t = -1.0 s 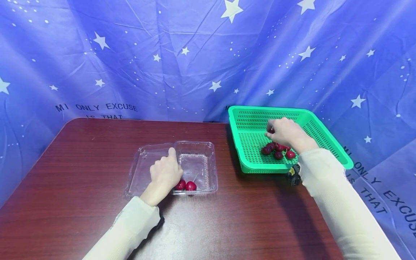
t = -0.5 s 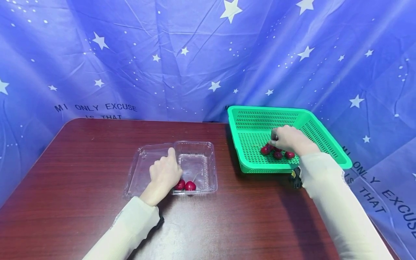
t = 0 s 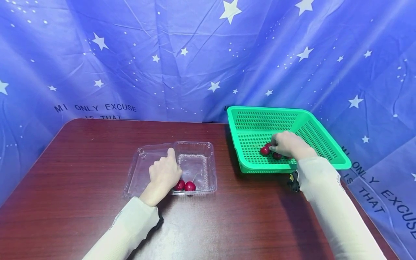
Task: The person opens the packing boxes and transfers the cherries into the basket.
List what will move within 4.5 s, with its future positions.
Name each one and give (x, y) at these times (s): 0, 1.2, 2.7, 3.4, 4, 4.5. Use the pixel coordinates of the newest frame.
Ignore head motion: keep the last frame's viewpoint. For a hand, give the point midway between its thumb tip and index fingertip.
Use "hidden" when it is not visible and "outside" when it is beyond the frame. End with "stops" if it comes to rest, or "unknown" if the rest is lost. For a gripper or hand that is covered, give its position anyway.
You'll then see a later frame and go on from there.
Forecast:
right hand: (277, 148) (277, 148) (257, 133) (231, 138) (212, 155) (200, 168)

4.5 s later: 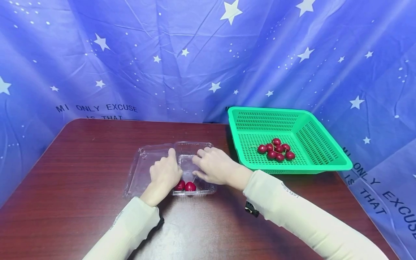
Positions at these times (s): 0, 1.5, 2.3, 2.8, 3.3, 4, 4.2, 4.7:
dark red cherry: (190, 187) (190, 186) (191, 183) (192, 181) (193, 178) (196, 166) (197, 163) (202, 151)
right hand: (200, 168) (194, 187) (194, 185) (197, 185) (197, 181) (199, 170) (200, 166) (205, 154)

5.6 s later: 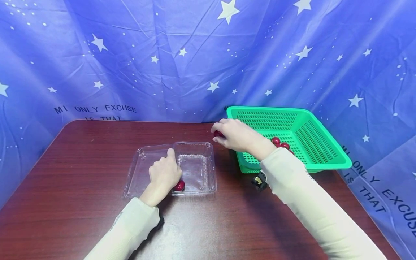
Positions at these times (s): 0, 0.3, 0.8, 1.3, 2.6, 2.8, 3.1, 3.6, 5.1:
dark red cherry: (218, 134) (223, 133) (241, 126) (255, 123) (269, 135) (268, 139) (268, 140) (267, 143) (267, 146)
right hand: (218, 137) (223, 135) (240, 128) (254, 125) (271, 138) (270, 140) (270, 141) (270, 141) (263, 130)

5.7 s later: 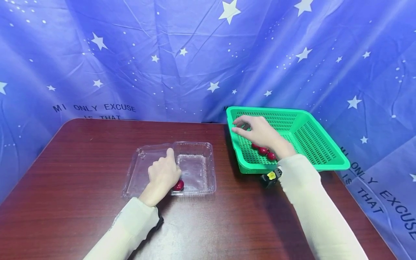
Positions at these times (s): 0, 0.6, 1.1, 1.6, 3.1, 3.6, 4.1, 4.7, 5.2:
dark red cherry: (179, 186) (179, 186) (179, 186) (179, 186) (183, 175) (184, 173) (183, 173) hidden hidden
right hand: (239, 128) (217, 144) (198, 172) (189, 186) (189, 179) (187, 174) (189, 172) (189, 171) (194, 171)

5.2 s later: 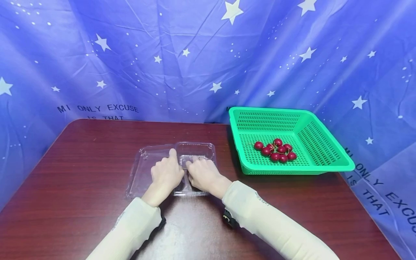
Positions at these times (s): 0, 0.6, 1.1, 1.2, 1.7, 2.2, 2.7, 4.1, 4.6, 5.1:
dark red cherry: hidden hidden (202, 155) (203, 153) (211, 143) (231, 124) (253, 116) (281, 132) (281, 137) (280, 140)
right hand: (196, 171) (198, 166) (206, 154) (207, 153) (214, 143) (233, 124) (254, 116) (283, 134) (284, 140) (282, 143)

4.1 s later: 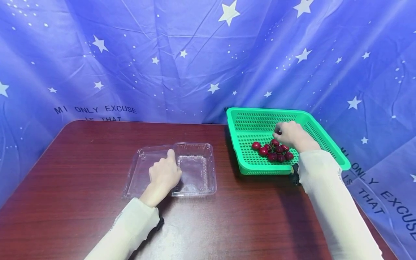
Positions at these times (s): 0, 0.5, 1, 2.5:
dark red cherry: (278, 132) (278, 137) (277, 140) (273, 144)
right hand: (280, 134) (281, 140) (279, 143) (275, 141)

